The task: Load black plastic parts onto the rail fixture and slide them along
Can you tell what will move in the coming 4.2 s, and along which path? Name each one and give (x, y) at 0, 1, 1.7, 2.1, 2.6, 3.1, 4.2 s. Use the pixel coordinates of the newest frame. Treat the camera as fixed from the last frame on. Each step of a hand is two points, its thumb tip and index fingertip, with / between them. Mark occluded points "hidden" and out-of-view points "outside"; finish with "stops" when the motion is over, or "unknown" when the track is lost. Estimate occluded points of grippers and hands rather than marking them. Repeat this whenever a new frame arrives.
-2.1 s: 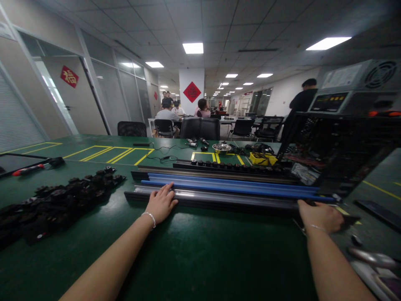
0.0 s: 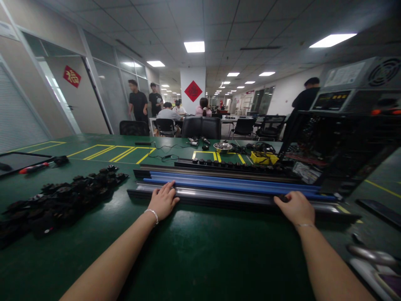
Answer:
small black plastic part: (284, 199) (273, 198) (263, 197) (258, 196) (253, 196) (249, 195) (239, 195)
right hand: (276, 197)/(285, 202) (266, 196)/(276, 201) (255, 195)/(266, 199) (251, 195)/(261, 199) (247, 195)/(256, 198) (242, 195)/(252, 198) (236, 195)/(242, 197)

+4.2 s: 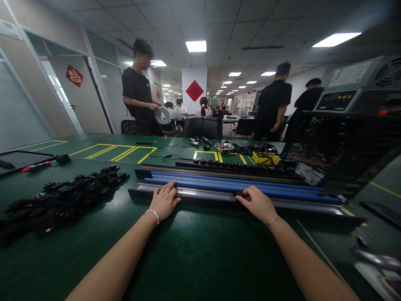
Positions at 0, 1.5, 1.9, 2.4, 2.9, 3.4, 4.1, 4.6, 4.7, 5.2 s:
small black plastic part: (241, 196) (228, 195) (225, 194) (222, 195) (215, 194) (215, 194) (216, 196) (214, 196) (214, 196) (208, 192)
left hand: (178, 199)/(177, 196) (178, 198)/(176, 196) (178, 198)/(177, 196) (181, 202)/(177, 194) (179, 203)/(178, 194) (186, 210)/(190, 191) (214, 221)/(217, 195) (217, 214)/(215, 193) stops
right hand: (238, 196)/(244, 198) (234, 200)/(230, 193) (232, 203)/(227, 191) (227, 207)/(225, 193) (218, 209)/(219, 192) (219, 206)/(218, 192) (219, 207)/(214, 193) (219, 207)/(218, 200) stops

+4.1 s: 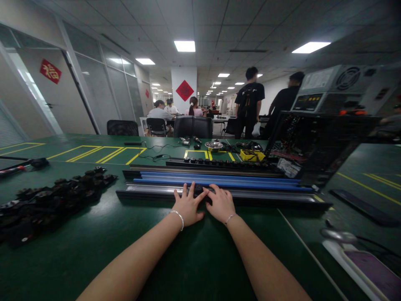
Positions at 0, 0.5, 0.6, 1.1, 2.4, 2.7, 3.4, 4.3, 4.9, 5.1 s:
small black plastic part: (206, 192) (204, 193) (203, 193) (198, 189) (182, 188) (178, 187) (172, 187) (162, 187) (157, 186) (154, 186)
left hand: (203, 216)/(206, 191) (207, 209)/(204, 190) (206, 209)/(204, 190) (204, 208)/(204, 190) (187, 206)/(189, 188) (184, 206)/(186, 188) (177, 204)/(180, 188) (168, 202)/(171, 188) (162, 202)/(165, 187) (159, 201)/(162, 187)
right hand: (208, 203)/(203, 189) (208, 203)/(207, 196) stops

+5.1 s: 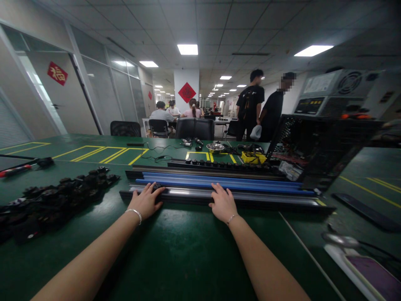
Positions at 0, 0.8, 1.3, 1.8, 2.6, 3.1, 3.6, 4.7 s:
small black plastic part: (156, 186) (149, 186) (143, 186) (137, 185) (132, 185) (129, 185) (127, 185) (120, 185)
left hand: (161, 202)/(164, 188) (154, 201)/(158, 187) (149, 200)/(152, 187) (144, 199)/(146, 187) (138, 200)/(141, 186) (134, 199)/(137, 186) (131, 198)/(134, 186) (124, 199)/(127, 185)

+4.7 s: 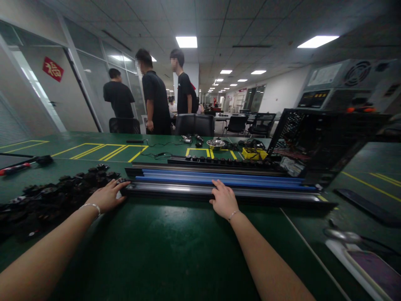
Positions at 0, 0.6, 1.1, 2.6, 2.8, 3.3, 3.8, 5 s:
small black plastic part: (120, 182) (78, 185) hidden hidden hidden hidden hidden hidden
black rail filled with plastic parts: (227, 162) (227, 162) (227, 162) (227, 162) (227, 162) (227, 161) (225, 154) (237, 200)
small black plastic part: hidden hidden hidden hidden hidden (195, 155) (191, 148) (195, 191)
left hand: (125, 196)/(127, 182) (85, 186)/(77, 177) (81, 187)/(71, 183) (175, 162)/(172, 163) (175, 161)/(172, 163) (175, 157)/(173, 157) (177, 152)/(175, 152) (172, 202)/(171, 200)

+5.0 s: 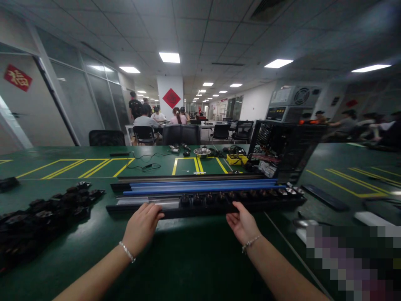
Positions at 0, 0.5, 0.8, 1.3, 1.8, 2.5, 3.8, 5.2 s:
black rail filled with plastic parts: (222, 204) (227, 215) (226, 211) (227, 205) (227, 205) (230, 209) (236, 207) (236, 207)
small black plastic part: (185, 200) (186, 211) (184, 208) (185, 202) (185, 202) (189, 205) (192, 203) (181, 203)
left hand: (163, 214)/(162, 212) (162, 225)/(162, 223) (163, 219)/(162, 219) (165, 212)/(165, 212) (171, 214)/(171, 211) (182, 213)/(184, 209) (196, 205)/(193, 198) (181, 205)/(180, 197)
right hand: (232, 202)/(233, 206) (233, 213)/(234, 217) (230, 210)/(231, 213) (228, 205)/(229, 208) (230, 205)/(231, 216) (234, 208)/(233, 214) (206, 206)/(205, 197) (207, 206)/(205, 197)

